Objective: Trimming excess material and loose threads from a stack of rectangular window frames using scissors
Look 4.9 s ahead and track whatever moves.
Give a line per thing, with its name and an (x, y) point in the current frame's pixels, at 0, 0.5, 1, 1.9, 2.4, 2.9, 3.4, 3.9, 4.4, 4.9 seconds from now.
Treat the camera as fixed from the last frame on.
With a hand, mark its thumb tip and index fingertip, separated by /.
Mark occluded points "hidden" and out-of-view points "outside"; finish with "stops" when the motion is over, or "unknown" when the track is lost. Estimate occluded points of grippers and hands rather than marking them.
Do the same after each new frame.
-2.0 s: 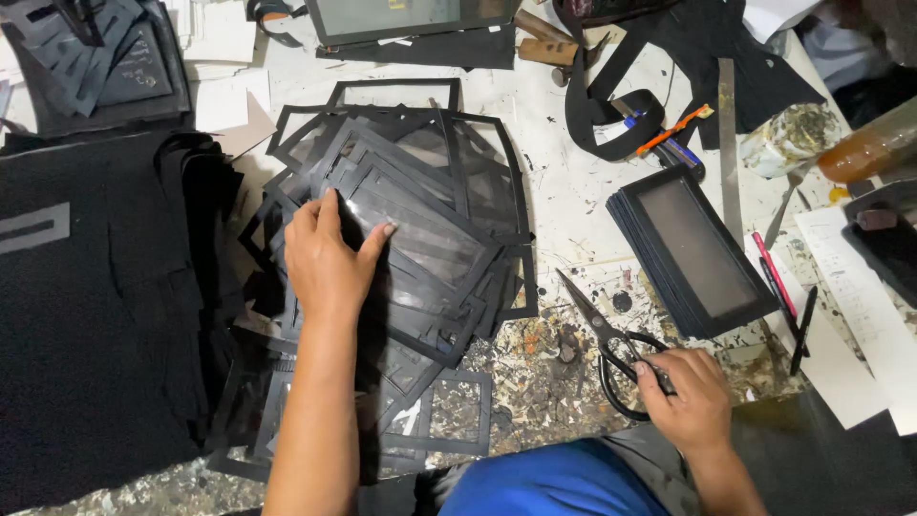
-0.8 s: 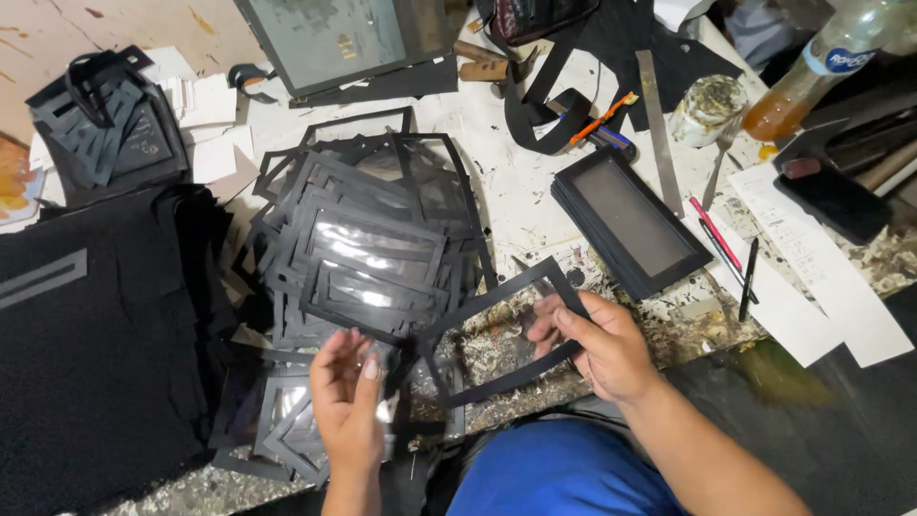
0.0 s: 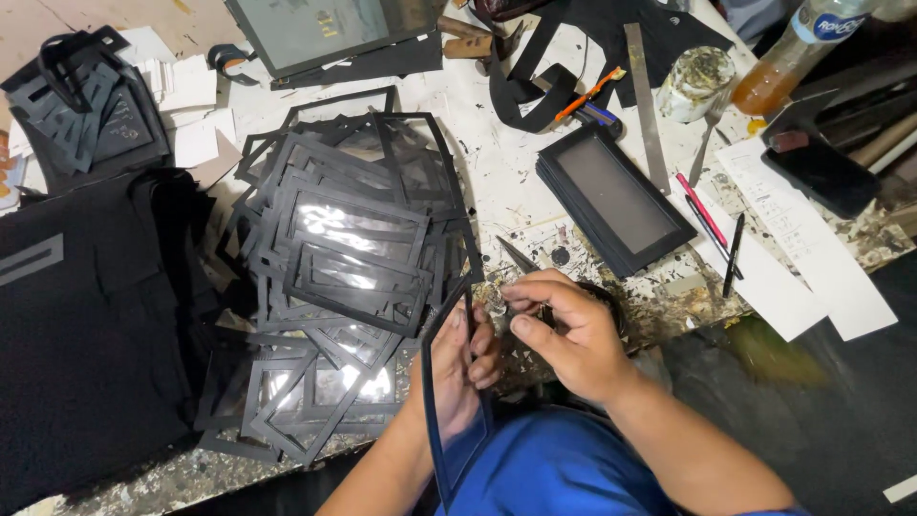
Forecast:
black-edged clear plastic window frame: (456, 390) (456, 392) (464, 392) (488, 377) (505, 384) (508, 384) (484, 384) (449, 400) (458, 404) (467, 411)
left hand: (463, 316)/(481, 318) (458, 317)/(473, 298) (467, 324)/(479, 297) (466, 325)/(475, 331) (475, 326)/(478, 337) (471, 326)/(476, 335) (457, 324)/(463, 335) (454, 327)/(469, 335) (462, 331)/(474, 338) (467, 333)/(474, 345)
right hand: (517, 321)/(505, 290) (485, 308)/(475, 305) (484, 314)/(483, 313) (486, 322)/(497, 304) (491, 317)/(499, 307) (495, 318)/(497, 310) (508, 314)/(505, 304) (477, 310)/(462, 301) (477, 313)/(470, 307) (493, 311)/(490, 314)

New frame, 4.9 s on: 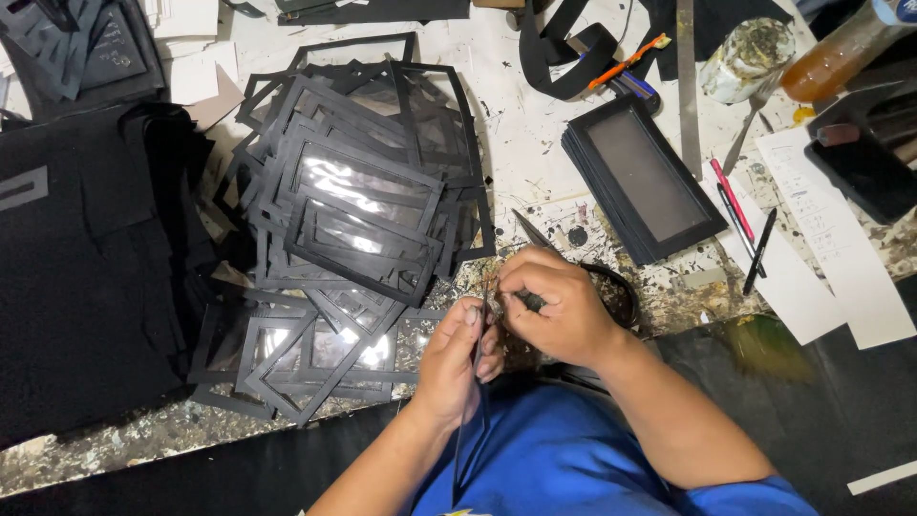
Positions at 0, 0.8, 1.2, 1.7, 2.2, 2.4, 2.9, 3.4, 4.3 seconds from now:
black-edged clear plastic window frame: (473, 394) (506, 364) (508, 354) (491, 347) (484, 360) (487, 358) (498, 357) (480, 373) (489, 363)
left hand: (476, 311)/(483, 324) (488, 306)/(489, 321) (485, 297)/(487, 294) (471, 286)/(480, 281) (481, 293)/(494, 293) (485, 293)/(492, 290) (474, 292)/(476, 289) (471, 293)/(485, 289) (472, 295)/(474, 293)
right hand: (507, 291)/(505, 294) (504, 293)/(519, 305) (491, 293)/(516, 292) (517, 280)/(525, 285) (511, 273)/(514, 276) (506, 278)/(509, 281) (509, 292)/(507, 298) (510, 280)/(511, 280) (491, 290)/(501, 287)

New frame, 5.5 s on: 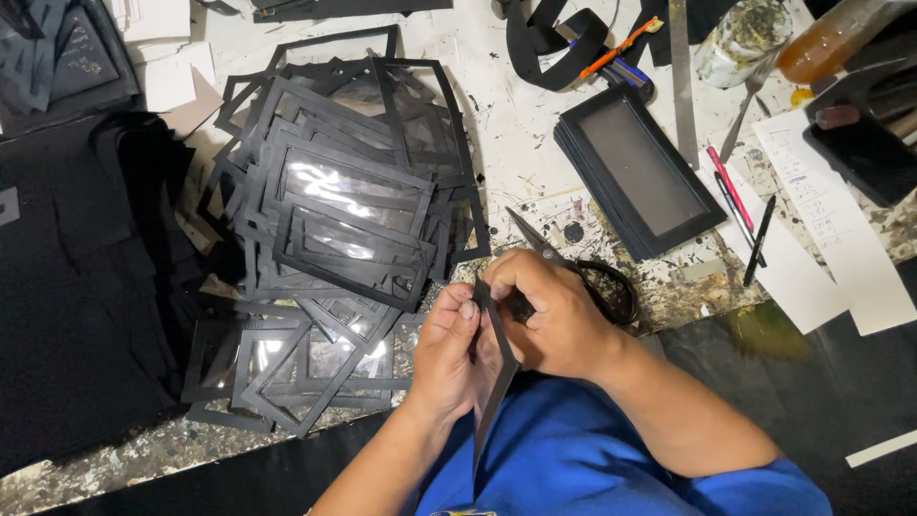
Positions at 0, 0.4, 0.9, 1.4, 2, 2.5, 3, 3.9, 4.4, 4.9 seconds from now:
black-edged clear plastic window frame: (493, 376) (495, 375) (496, 375) (468, 393) (476, 393) (475, 394) (484, 381) (475, 391) (480, 386) (475, 392)
left hand: (469, 301)/(470, 298) (468, 304)/(466, 301) (466, 302)/(465, 300) (449, 302)/(454, 296) (463, 307)/(471, 301) (464, 307)/(472, 301) (472, 310)/(476, 311) (470, 307)/(480, 304) (481, 309)/(482, 307) (479, 306)/(485, 303)
right hand: (489, 297)/(498, 301) (486, 299)/(504, 299) (486, 301)/(505, 303) (496, 293)/(507, 291) (483, 300)/(495, 309) (485, 299)/(496, 303) (480, 304)/(502, 315) (490, 301)/(510, 307) (478, 306)/(507, 317) (479, 311)/(499, 323)

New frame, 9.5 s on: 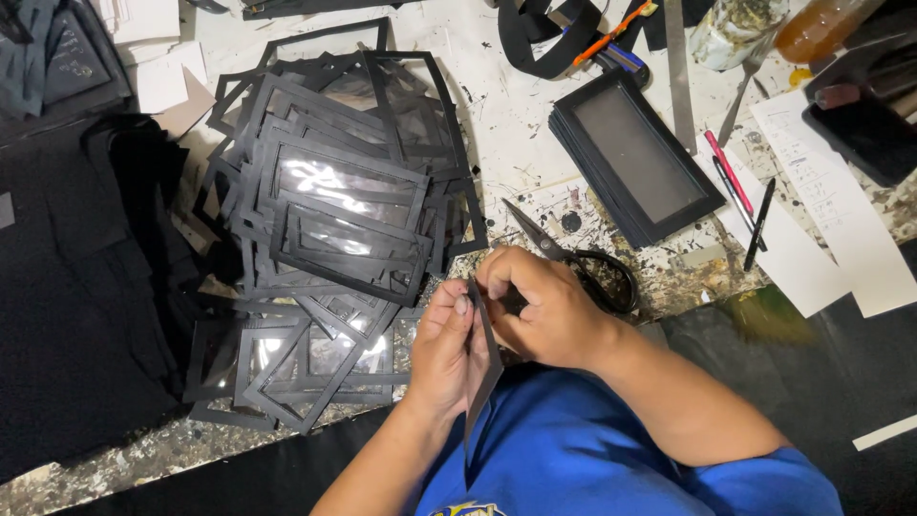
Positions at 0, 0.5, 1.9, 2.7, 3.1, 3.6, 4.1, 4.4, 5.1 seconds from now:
black-edged clear plastic window frame: (481, 376) (486, 376) (516, 333) (522, 352) (484, 321) (523, 354) (505, 338) (501, 324) (524, 347)
left hand: (461, 298)/(466, 295) (466, 300)/(471, 299) (440, 290)/(462, 256) (454, 295)/(462, 311) (448, 284)/(457, 295) (449, 294)/(463, 301) (459, 294)/(427, 277) (455, 294)/(424, 281) (444, 301)/(415, 294)
right hand: (486, 296)/(500, 298) (490, 297)/(491, 302) (521, 288)/(515, 266) (517, 295)/(507, 272) (475, 321)/(466, 288) (494, 298)/(484, 304) (491, 298)/(471, 288) (485, 310)/(463, 304) (504, 285)/(506, 269)

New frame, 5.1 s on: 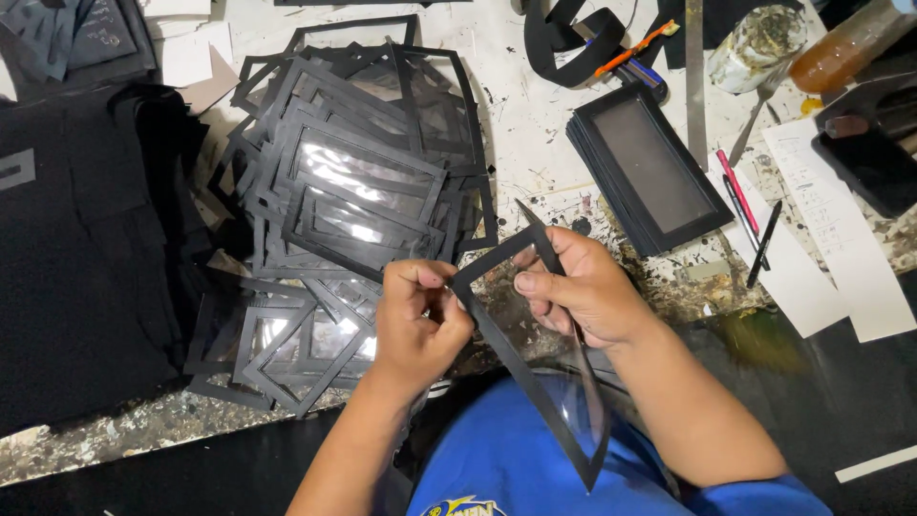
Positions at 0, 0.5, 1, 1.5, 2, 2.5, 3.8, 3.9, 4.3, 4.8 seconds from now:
black-edged clear plastic window frame: (534, 344) (537, 344) (535, 345) (545, 346) (554, 347) (551, 352) (497, 297) (495, 286) (495, 289) (505, 308)
left hand: (457, 294)/(431, 284) (457, 300)/(438, 271) (461, 303)/(443, 277) (449, 298)/(421, 245) (474, 298)/(451, 249) (477, 301)/(459, 263) (467, 289)/(444, 269) (468, 292)/(444, 272) (474, 296)/(449, 273) (473, 288)/(445, 265)
right hand: (518, 282)/(521, 267) (520, 280)/(520, 269) (519, 290)/(521, 273) (537, 282)/(537, 263) (536, 281)/(532, 260) (530, 291)/(526, 269) (502, 313)/(499, 276) (509, 294)/(505, 260) (506, 287)/(500, 292) (506, 299)/(501, 282)

